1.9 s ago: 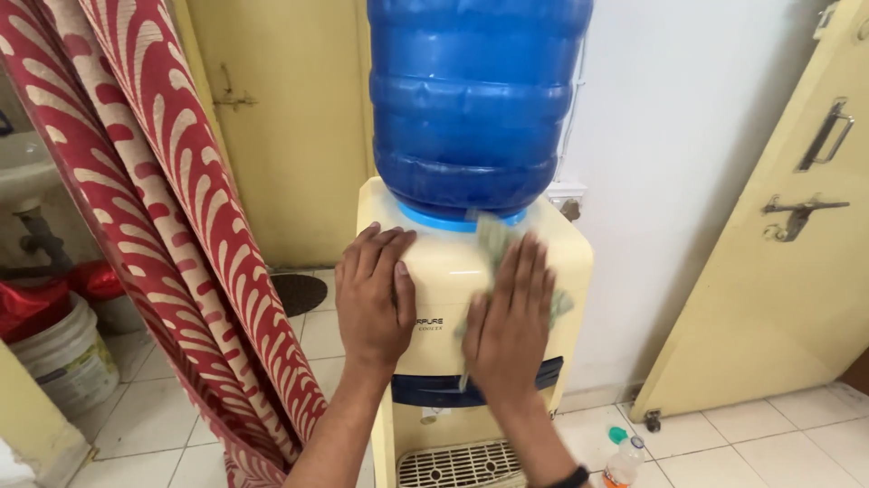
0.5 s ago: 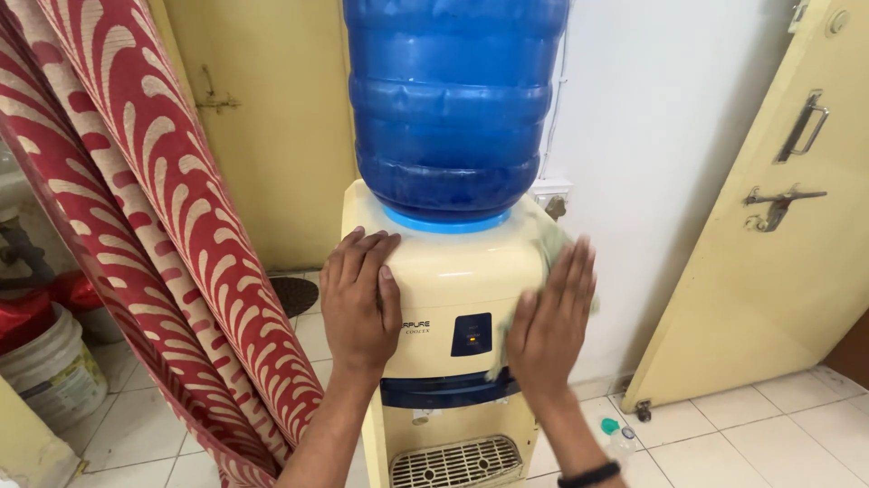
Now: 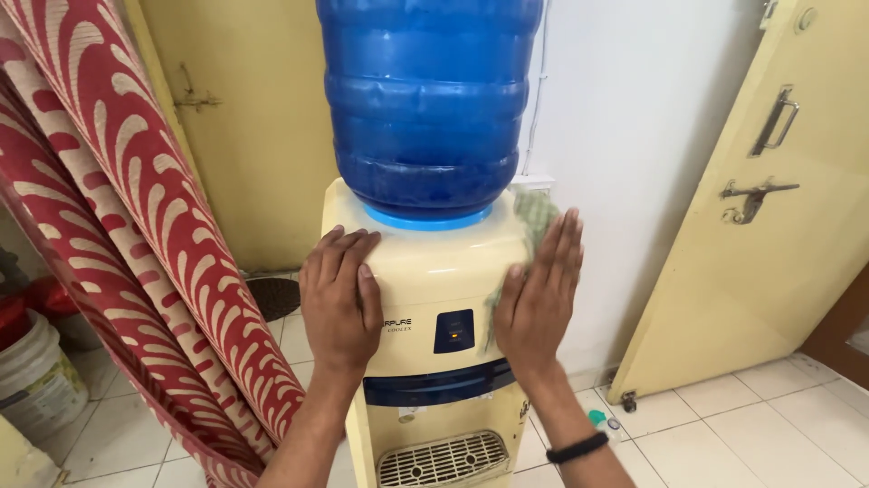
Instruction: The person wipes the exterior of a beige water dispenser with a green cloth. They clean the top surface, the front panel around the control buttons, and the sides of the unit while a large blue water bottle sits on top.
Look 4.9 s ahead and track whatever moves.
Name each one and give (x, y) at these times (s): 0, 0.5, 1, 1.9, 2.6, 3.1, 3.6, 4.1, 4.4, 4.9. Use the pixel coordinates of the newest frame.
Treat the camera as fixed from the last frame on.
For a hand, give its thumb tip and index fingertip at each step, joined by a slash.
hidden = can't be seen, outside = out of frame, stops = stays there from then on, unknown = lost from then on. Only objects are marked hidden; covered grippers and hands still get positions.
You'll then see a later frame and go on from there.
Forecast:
green checked cloth: (534, 244) (512, 239) (455, 261) (416, 339) (500, 308) (501, 320) (524, 300) (529, 250) (533, 291) (457, 274)
left hand: (363, 267)/(375, 235) (363, 265)/(373, 235) (360, 266)/(374, 235) (337, 250)/(384, 246) (357, 265)/(377, 239) (361, 268)/(378, 240) stops
right hand: (517, 264)/(560, 219) (492, 259)/(535, 209) (432, 284)/(464, 229) (389, 375)/(399, 324) (465, 331)/(500, 282) (473, 343)/(503, 294) (503, 316)/(538, 272) (513, 268)/(546, 220) (508, 302)/(545, 257) (407, 289)/(416, 236)

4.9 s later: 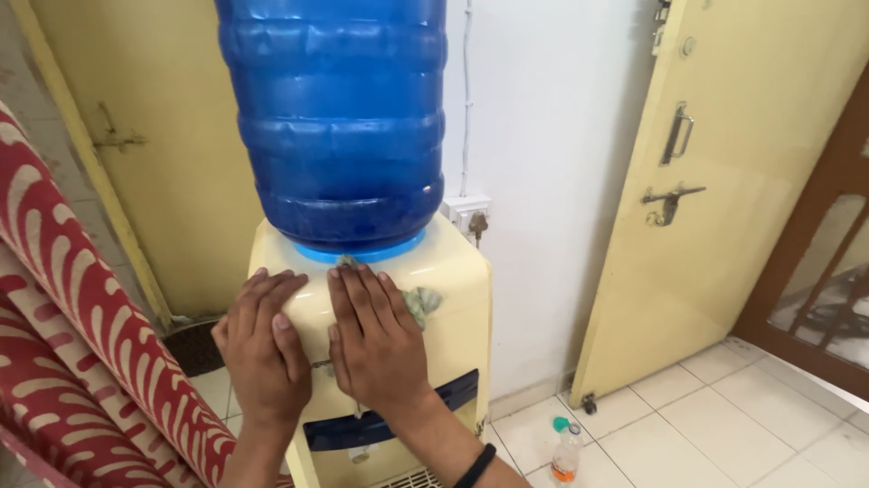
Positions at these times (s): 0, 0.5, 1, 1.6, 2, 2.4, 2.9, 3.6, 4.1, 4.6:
green checked cloth: (386, 304) (441, 292) (432, 292) (395, 309) (456, 286) (447, 264) (455, 242) (454, 251) (377, 309) (418, 303)
right hand: (335, 325)/(340, 269) (404, 285)/(409, 250) (395, 306)/(390, 269) (356, 313)/(362, 265) (425, 289)/(426, 250) (431, 234)/(442, 236) (447, 177)/(440, 210) (433, 228)/(439, 221) (334, 333)/(353, 273) (382, 313)/(420, 259)

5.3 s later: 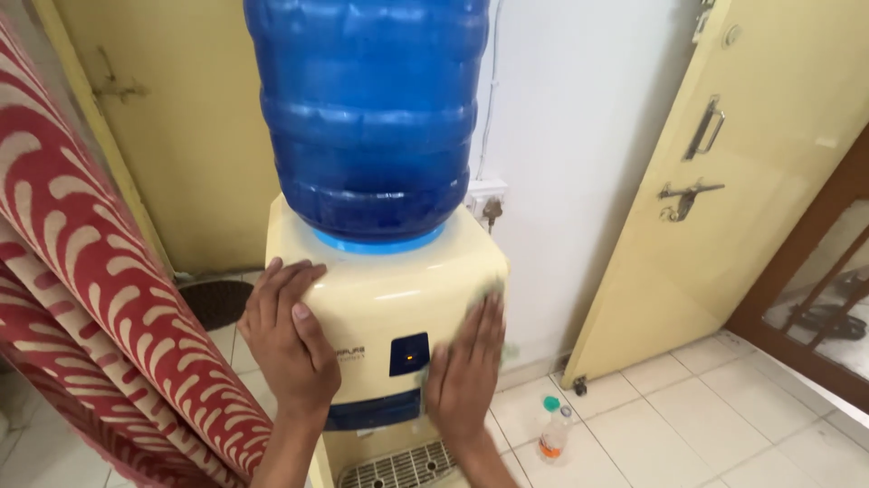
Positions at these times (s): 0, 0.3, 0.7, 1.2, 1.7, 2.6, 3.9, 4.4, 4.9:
green checked cloth: (479, 336) (484, 268) (474, 331) (434, 332) (399, 326) (462, 285) (391, 277) (466, 280) (439, 301)
right hand: (442, 341)/(479, 298) (463, 287)/(503, 243) (434, 348)/(471, 302) (387, 366)/(417, 312) (359, 372)/(384, 309) (420, 293)/(422, 252) (353, 285)/(346, 269) (451, 265)/(438, 254) (389, 308)/(418, 257)

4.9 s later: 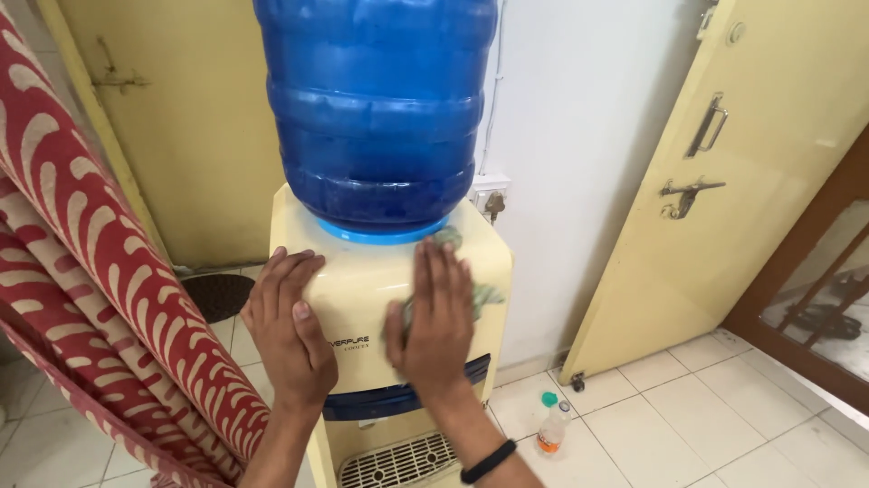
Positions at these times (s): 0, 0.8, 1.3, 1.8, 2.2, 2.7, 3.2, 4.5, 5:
green checked cloth: (445, 289) (482, 324) (480, 325) (414, 298) (456, 281) (476, 295) (466, 327) (465, 324) (428, 316)
right hand: (396, 296)/(424, 245) (437, 340)/(482, 302) (452, 331)/(496, 295) (374, 329)/(409, 275) (422, 285)/(462, 235) (440, 303)/(488, 258) (428, 341)/(471, 298) (428, 327)/(475, 284) (384, 340)/(408, 287)

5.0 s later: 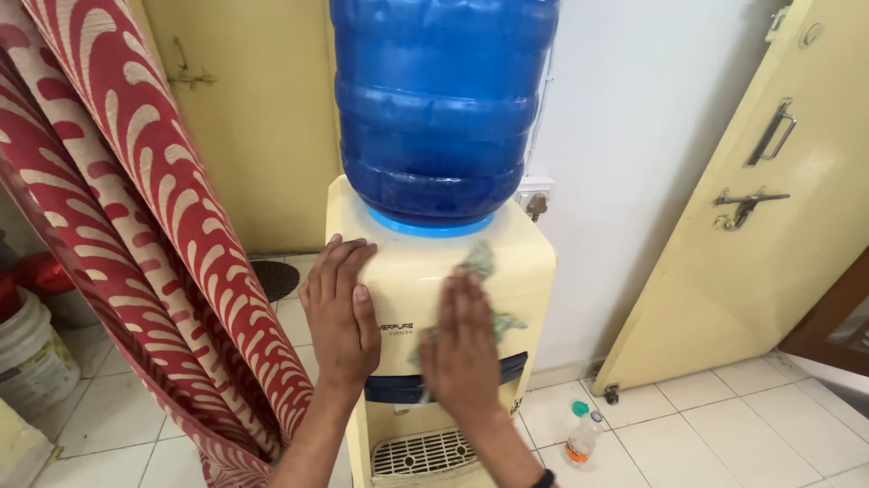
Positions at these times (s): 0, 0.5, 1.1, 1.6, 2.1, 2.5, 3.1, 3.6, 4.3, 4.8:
green checked cloth: (472, 309) (431, 275) (473, 288) (533, 272) (459, 283) (509, 274) (521, 276) (429, 286) (508, 299) (470, 338)
left hand: (360, 284)/(370, 247) (358, 283)/(368, 248) (394, 301)/(365, 249) (349, 291)/(368, 250) (345, 283)/(376, 255) (335, 277)/(363, 253) (337, 280)/(365, 253) (336, 277)/(371, 254) (336, 280)/(364, 253) (340, 285)/(364, 254)
right hand: (428, 329)/(454, 280) (378, 286)/(386, 247) (432, 276)/(437, 247) (512, 262)/(503, 238) (427, 281)/(423, 264) (485, 263)/(481, 246) (504, 267)/(501, 250) (390, 291)/(386, 262) (475, 284)/(523, 238) (419, 364)/(453, 312)

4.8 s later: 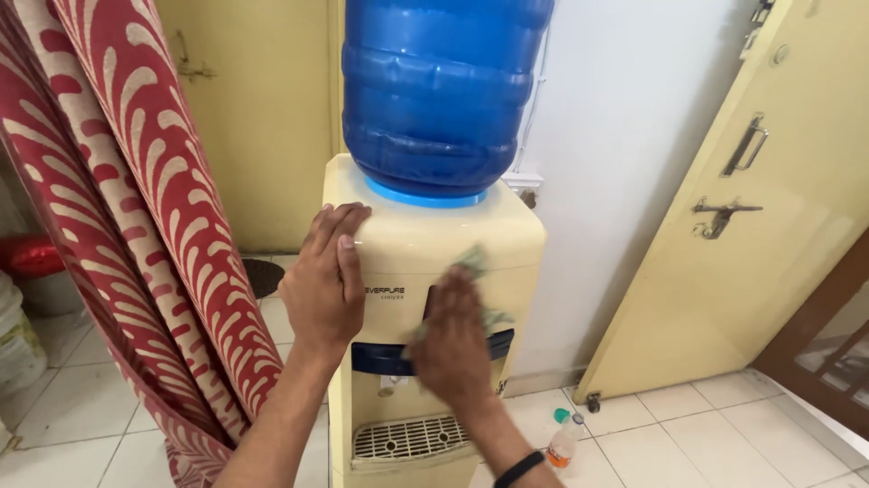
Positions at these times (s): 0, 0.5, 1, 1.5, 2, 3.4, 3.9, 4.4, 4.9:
green checked cloth: (462, 306) (507, 311) (448, 278) (464, 275) (481, 292) (528, 249) (442, 239) (521, 244) (431, 232)
left hand: (342, 233)/(365, 209) (349, 236)/(365, 209) (350, 236)/(366, 209) (348, 233)/(368, 212) (350, 232)/(366, 210) (348, 231)/(370, 214) (358, 238)/(374, 214) (351, 236)/(371, 213) (359, 244)/(372, 218)
right hand: (410, 330)/(446, 280) (466, 319)/(515, 280) (393, 298)/(442, 249) (419, 265)/(472, 222) (427, 302)/(471, 256) (522, 228)/(512, 212) (393, 237)/(392, 212) (516, 230)/(504, 210) (383, 229)/(382, 205)

